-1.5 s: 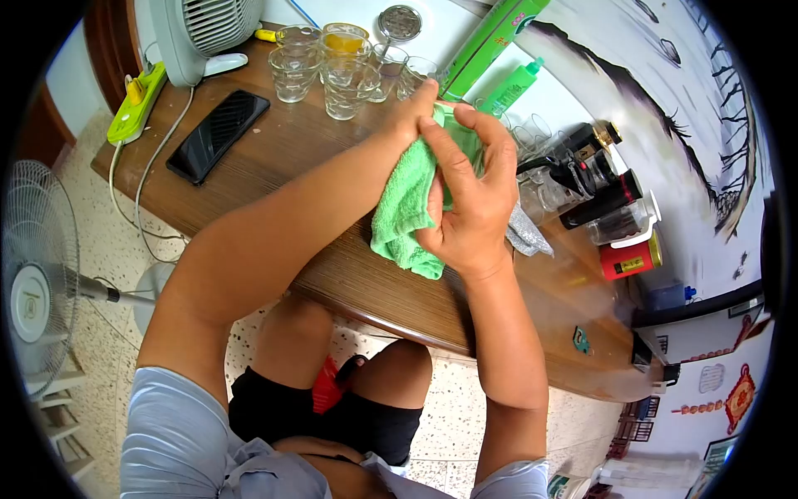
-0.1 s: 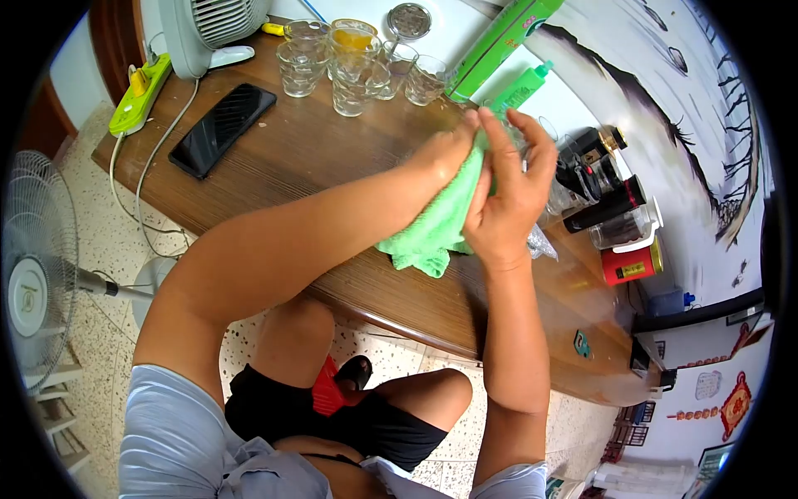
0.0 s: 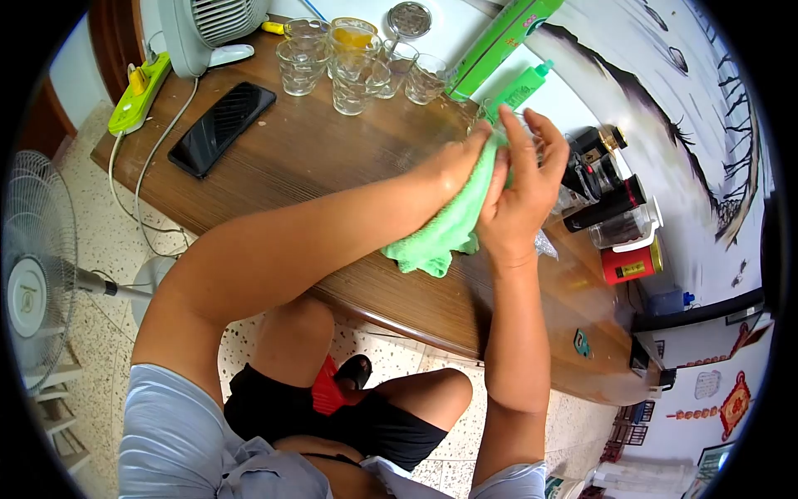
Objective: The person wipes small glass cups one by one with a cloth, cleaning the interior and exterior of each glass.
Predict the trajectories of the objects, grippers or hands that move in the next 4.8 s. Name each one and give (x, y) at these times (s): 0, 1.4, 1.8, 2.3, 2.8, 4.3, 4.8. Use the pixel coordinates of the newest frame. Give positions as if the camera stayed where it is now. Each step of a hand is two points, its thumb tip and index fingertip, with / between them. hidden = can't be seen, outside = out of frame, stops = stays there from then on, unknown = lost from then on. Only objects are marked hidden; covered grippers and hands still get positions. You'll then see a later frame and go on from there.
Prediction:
green cloth: (449, 222) (458, 211) (439, 210) (428, 212) (419, 204) (437, 205) (418, 206)
clear glass cup with small logo: (521, 147) (513, 146) (498, 144) (487, 159) (485, 152) (506, 129) (501, 169)
left hand: (494, 119)/(507, 160) (493, 109)/(512, 147) (476, 97)/(495, 127) (480, 97)/(488, 129) (466, 94)/(473, 124) (480, 77)/(512, 127) (472, 117)/(486, 145)
right hand: (500, 153)/(503, 109) (494, 144)/(525, 100) (459, 170)/(524, 96) (481, 176)/(504, 101) (456, 196)/(486, 109) (473, 167)/(554, 92) (461, 189)/(550, 130)

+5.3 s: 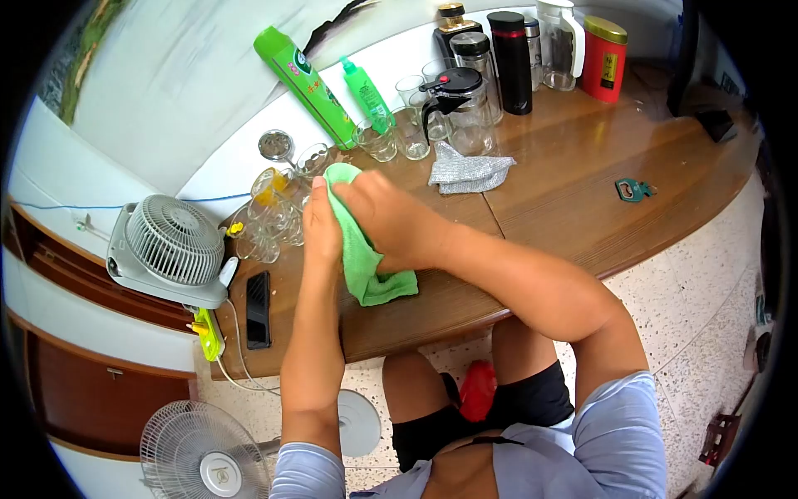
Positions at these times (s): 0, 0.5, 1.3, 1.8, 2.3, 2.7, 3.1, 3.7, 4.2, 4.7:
green cloth: (362, 256) (384, 260) (383, 265) (382, 268) (378, 269) (373, 268) (389, 255) (356, 266) (389, 260) (389, 268)
clear glass cup with small logo: (355, 210) (363, 168) (368, 185) (372, 201) (357, 203) (355, 212) (380, 163) (351, 229) (375, 165) (372, 170)
left hand: (313, 178)/(345, 180) (366, 186)/(360, 164) (350, 176)/(359, 180) (376, 185)/(385, 179) (321, 174)/(362, 174) (319, 174)/(349, 171) (362, 184)/(374, 177) (311, 179)/(323, 176) (375, 204)/(382, 186) (378, 192)/(359, 163)
right hand: (370, 245)/(339, 188) (382, 191)/(363, 139) (375, 199)/(353, 139) (383, 214)/(348, 149) (375, 227)/(345, 156) (372, 229)/(341, 171) (371, 195)/(387, 119) (367, 243)/(336, 179) (388, 203)/(373, 141) (383, 206)/(373, 147)

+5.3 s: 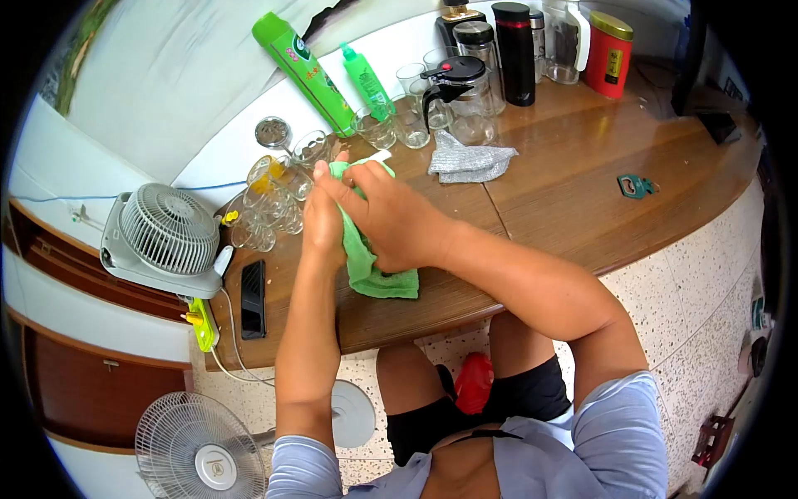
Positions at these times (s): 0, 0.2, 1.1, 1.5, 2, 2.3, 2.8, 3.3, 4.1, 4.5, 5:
green cloth: (363, 256) (389, 259) (386, 260) (362, 258) (375, 260) (385, 257) (365, 250) (381, 265) (386, 264) (378, 258) (387, 262)
clear glass cup with small logo: (369, 167) (369, 171) hidden hidden (354, 189) (366, 182) (355, 204) (369, 193) (365, 191) (354, 215) (357, 195)
left hand: (319, 161)/(350, 155) (351, 164)/(376, 158) (354, 164)/(373, 154) (316, 164)/(350, 155) (321, 164)/(360, 162) (338, 169)/(343, 149) (321, 169)/(322, 153) (345, 167)/(347, 149) (338, 168)/(354, 154) (310, 164)/(356, 160) (343, 166)/(367, 160)
right hand: (374, 234)/(325, 177) (381, 187)/(360, 124) (382, 190)/(356, 122) (378, 239)/(314, 180) (358, 208)/(356, 139) (378, 197)/(369, 136) (370, 225)/(346, 159) (374, 221)/(359, 147) (376, 212)/(340, 154) (371, 238)/(323, 177) (374, 218)/(328, 154)

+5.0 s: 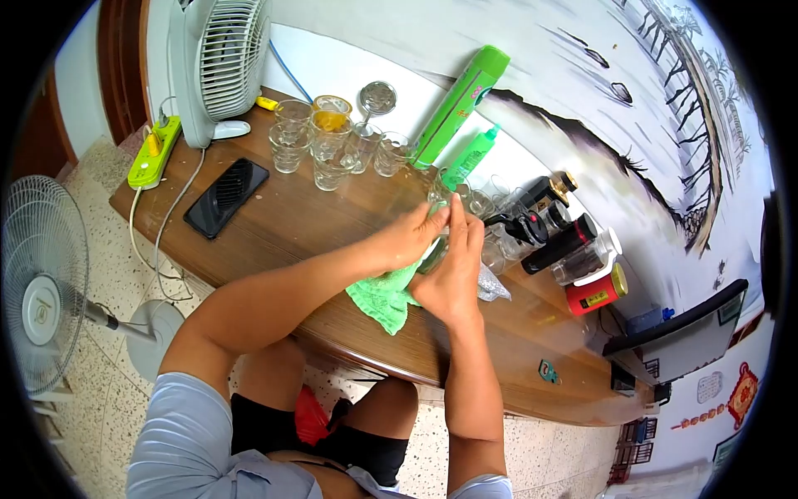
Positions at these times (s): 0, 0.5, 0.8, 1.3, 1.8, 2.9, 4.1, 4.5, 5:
clear glass cup with small logo: (436, 237) (430, 236) (461, 231) (422, 245) (425, 250) (480, 229) (458, 234) (466, 228) (428, 248)
left hand: (447, 209)/(442, 213) (431, 176)/(456, 209) (447, 211)/(445, 206) (430, 176)/(443, 196) (447, 196)/(436, 191) (465, 240)/(460, 251) (461, 218)/(465, 209) (465, 210)/(478, 230) (438, 175)/(454, 210)
right hand: (422, 259)/(457, 196) (406, 261)/(463, 201) (433, 246)/(485, 210) (404, 266)/(441, 208) (409, 263)/(440, 205) (453, 236)/(517, 205) (435, 247)/(491, 197) (435, 246)/(503, 196) (407, 268)/(444, 204)

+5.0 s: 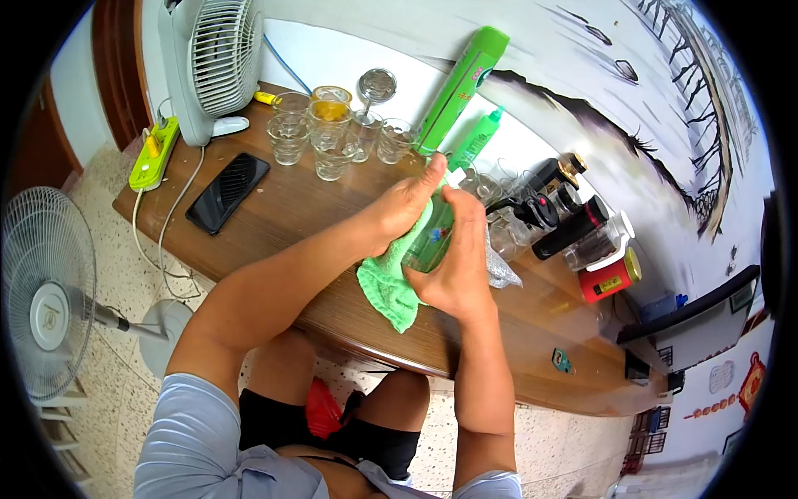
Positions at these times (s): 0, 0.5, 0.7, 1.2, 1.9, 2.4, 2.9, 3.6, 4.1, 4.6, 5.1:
green cloth: (393, 273) (402, 285) (401, 284) (392, 273) (392, 266) (406, 277) (404, 268) (407, 272) (404, 271) (415, 271) (415, 270)
clear glass cup with small logo: (431, 233) (461, 218) (453, 218) (430, 230) (429, 229) (462, 215) (455, 204) (473, 206) (480, 207) (484, 201) (480, 199)
left hand: (439, 158)/(459, 194) (466, 210)/(449, 210) (458, 198)/(448, 200) (437, 158)/(457, 196) (430, 148)/(461, 193) (452, 177)/(471, 198) (424, 163)/(437, 180) (455, 190)/(449, 200) (451, 207)/(443, 200) (457, 201)/(453, 213) (466, 202)/(471, 186)
right hand: (412, 256)/(446, 187) (447, 233)/(482, 184) (437, 237)/(468, 182) (412, 249)/(450, 183) (404, 256)/(454, 180) (429, 227)/(496, 180) (433, 224)/(482, 185) (454, 216)/(494, 188) (463, 217)/(497, 190) (465, 212)/(505, 195) (491, 210)/(498, 190)

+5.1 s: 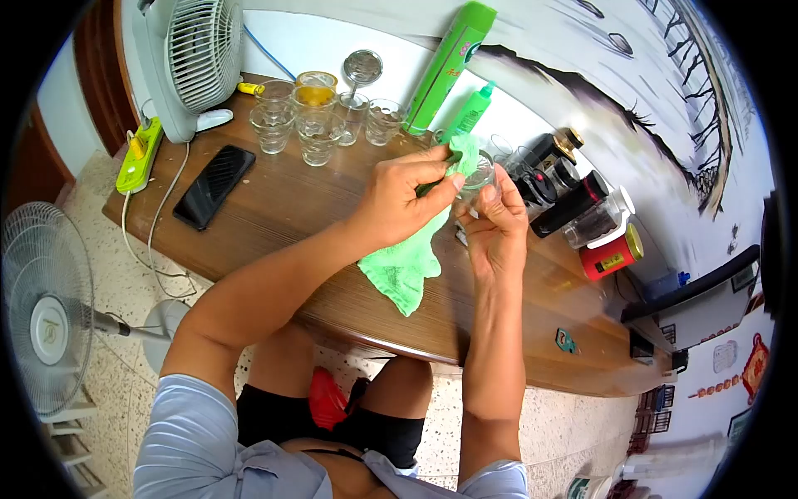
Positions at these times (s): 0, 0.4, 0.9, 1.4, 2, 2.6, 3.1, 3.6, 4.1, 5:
green cloth: (408, 253) (419, 230) (420, 239) (408, 229) (407, 234) (410, 246) (407, 253) (402, 256) (407, 261) (411, 254)
clear glass cup with small logo: (473, 176) (475, 185) (478, 188) (463, 185) (442, 193) (466, 190) (463, 188) (439, 207) (457, 194) (444, 195)
left hand: (458, 179)/(462, 162) (446, 151)/(463, 163) (464, 190)/(474, 161) (423, 125)/(458, 142) (422, 128)/(461, 144) (451, 174)/(461, 156) (445, 164)/(465, 180) (442, 165)/(449, 169) (449, 168)/(458, 192) (446, 151)/(458, 190)
right hand: (485, 187)/(491, 166) (492, 206)/(493, 162) (504, 209)/(494, 149) (432, 215)/(512, 149) (416, 218)/(485, 148) (429, 211)/(492, 155) (425, 204)/(494, 154) (418, 230)/(450, 162) (433, 218)/(483, 157) (428, 219)/(486, 165)

